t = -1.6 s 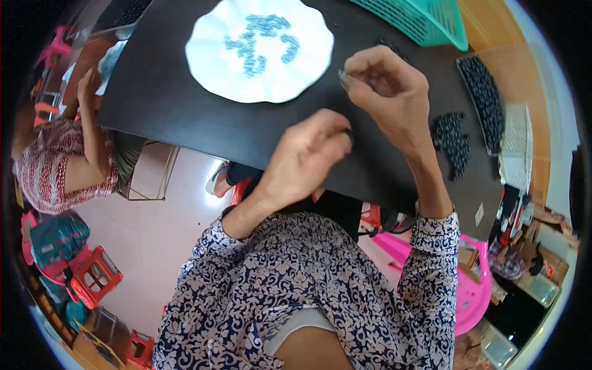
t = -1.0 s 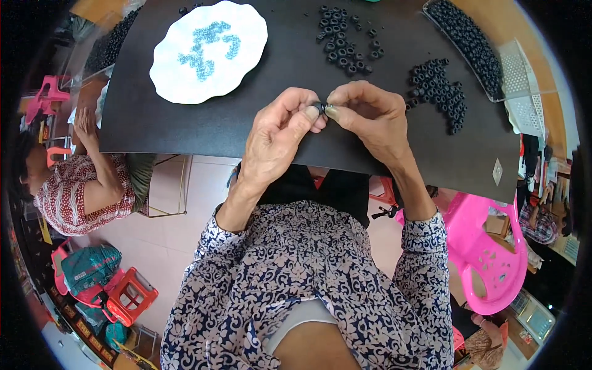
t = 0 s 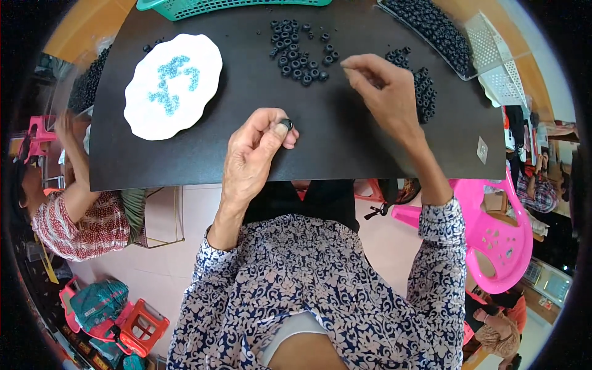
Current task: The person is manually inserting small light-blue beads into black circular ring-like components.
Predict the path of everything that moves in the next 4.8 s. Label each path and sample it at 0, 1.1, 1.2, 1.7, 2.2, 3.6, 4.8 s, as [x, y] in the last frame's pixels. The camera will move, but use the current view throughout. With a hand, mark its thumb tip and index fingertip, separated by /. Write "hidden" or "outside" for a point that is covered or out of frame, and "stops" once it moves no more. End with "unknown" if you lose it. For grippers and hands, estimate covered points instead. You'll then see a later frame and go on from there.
black ring component: [286, 124] [289, 122] [289, 120] [284, 114] [291, 118] [308, 139] [307, 126]
small black ring insert: hidden hidden [312, 51] [308, 108] [303, 119] hidden hidden
left hand: [282, 125]/[290, 121] [287, 124]/[292, 123] [287, 123]/[292, 122] [280, 114]/[287, 114] [289, 120]/[292, 118] [305, 139]/[313, 133] [305, 130]/[313, 125]
right hand: [350, 73]/[348, 66] [315, 50]/[309, 46] [316, 50]/[314, 42] [310, 119]/[310, 106] [311, 128]/[306, 115] [312, 152]/[315, 130] [316, 129]/[317, 116]

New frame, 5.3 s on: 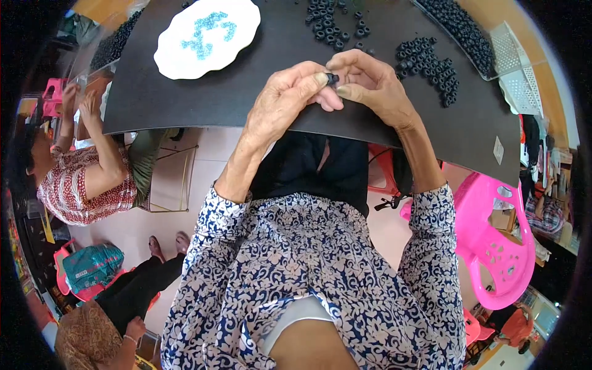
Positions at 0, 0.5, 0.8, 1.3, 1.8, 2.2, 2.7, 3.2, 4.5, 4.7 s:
black ring component: [331, 80] [333, 80] [330, 87] [400, 38] hidden hidden hidden hidden hidden hidden
left hand: [323, 75]/[336, 84] [319, 66]/[332, 86] [325, 82]/[335, 91] [310, 71]/[323, 81] [307, 66]/[316, 70] [308, 69]/[315, 72] [321, 76]/[328, 80] [326, 83]/[331, 84] [312, 57]/[332, 59] [314, 61]/[331, 60]
right hand: [338, 90]/[332, 70] [336, 88]/[330, 73] [333, 96]/[328, 80] [406, 42]/[401, 35] [437, 34]/[432, 26] [415, 34]/[406, 28] [364, 8]/outside [364, 24]/[357, 10] [334, 74]/[326, 53] [333, 78]/[326, 55]

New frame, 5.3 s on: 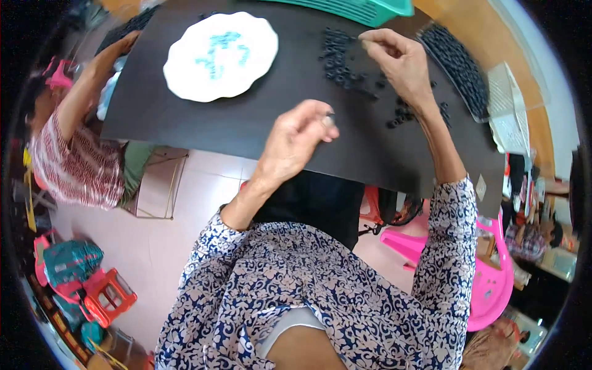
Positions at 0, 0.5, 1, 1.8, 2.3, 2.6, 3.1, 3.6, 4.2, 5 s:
black ring component: [330, 117] hidden hidden [325, 156] [318, 146] hidden hidden hidden hidden hidden
left hand: [327, 120]/[331, 116] [335, 155]/[335, 141] [351, 180]/[349, 166] [324, 166]/[324, 152] [317, 157]/[318, 145] [321, 156]/[321, 143] [318, 154]/[315, 146] [318, 152]/[317, 143] [323, 143]/[320, 137] [327, 146]/[324, 139]
right hand: [363, 47]/[359, 41] [228, 42]/[218, 39] [230, 38]/[223, 35] [231, 27]/[228, 24] [226, 31]/[224, 27] [217, 45]/[215, 40] [225, 40]/[222, 36] [216, 47]/[214, 45] [221, 38]/[219, 34] [223, 46]/[221, 43]

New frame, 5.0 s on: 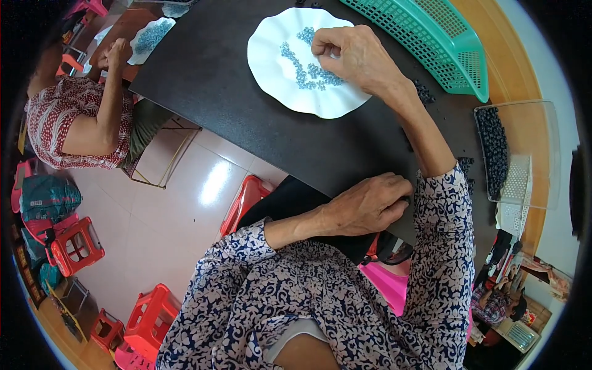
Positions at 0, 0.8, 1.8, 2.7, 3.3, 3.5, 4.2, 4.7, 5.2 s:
black ring component: hidden hidden [416, 163] [408, 168] [410, 163] [410, 165] [418, 179] [422, 186] [419, 182]
small black ring insert: hidden hidden hidden hidden [422, 173] [419, 173] [422, 185] stops
left hand: [403, 206]/[401, 198] [400, 166]/[401, 159] [416, 164]/[418, 161] [407, 169]/[408, 169] [410, 165]/[411, 162] [410, 166]/[411, 164] [418, 182]/[417, 178] [423, 189]/[423, 184] [421, 185]/[418, 179]
right hand: [326, 56]/[324, 51] [413, 122]/[413, 113] [423, 165]/[420, 158] [437, 116]/[435, 106] [423, 181]/[423, 169] [420, 182]/[420, 170] [423, 193]/[427, 185] stops

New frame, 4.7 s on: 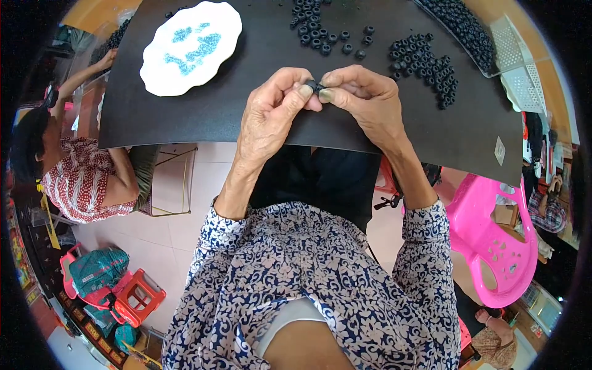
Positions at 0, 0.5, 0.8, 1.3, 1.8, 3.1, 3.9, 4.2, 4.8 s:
black ring component: [311, 85] [308, 83] [312, 82] [319, 84] hidden [315, 99] [294, 83] [302, 87] [301, 89]
left hand: [307, 86]/[315, 83] [306, 85]/[312, 83] [307, 82]/[316, 80] [313, 79]/[326, 82] [359, 150]/[366, 144] [314, 104]/[328, 105] [294, 84]/[301, 81] [303, 89]/[308, 86] [301, 89]/[307, 89]
right hand: [328, 96]/[325, 83] [324, 92]/[321, 82] [325, 95]/[321, 79] [324, 94]/[317, 75] [307, 92]/[299, 87] [323, 80]/[314, 80] [344, 61]/[341, 57] [435, 30]/[430, 20] [460, 19]/[460, 13]

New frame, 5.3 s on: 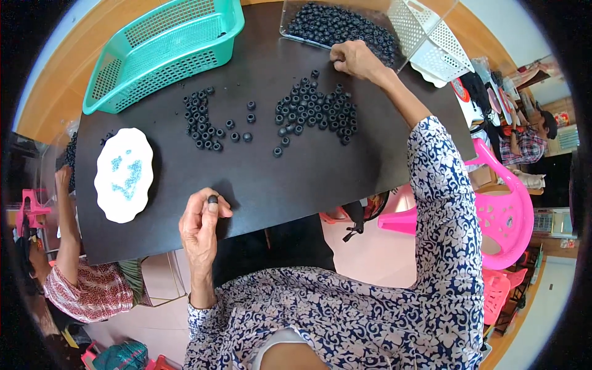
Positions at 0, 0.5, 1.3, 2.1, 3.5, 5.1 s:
black ring component: [213, 199] [212, 199] hidden [223, 197] hidden [198, 181]
black ring component: [368, 73] [368, 73] [355, 67] hidden hidden hidden
right hand: [339, 63]/[335, 55] [361, 44]/[363, 36] [354, 72]/[349, 60] [346, 25]/[343, 13] [235, 206]/[220, 197] [170, 124]/[167, 121]

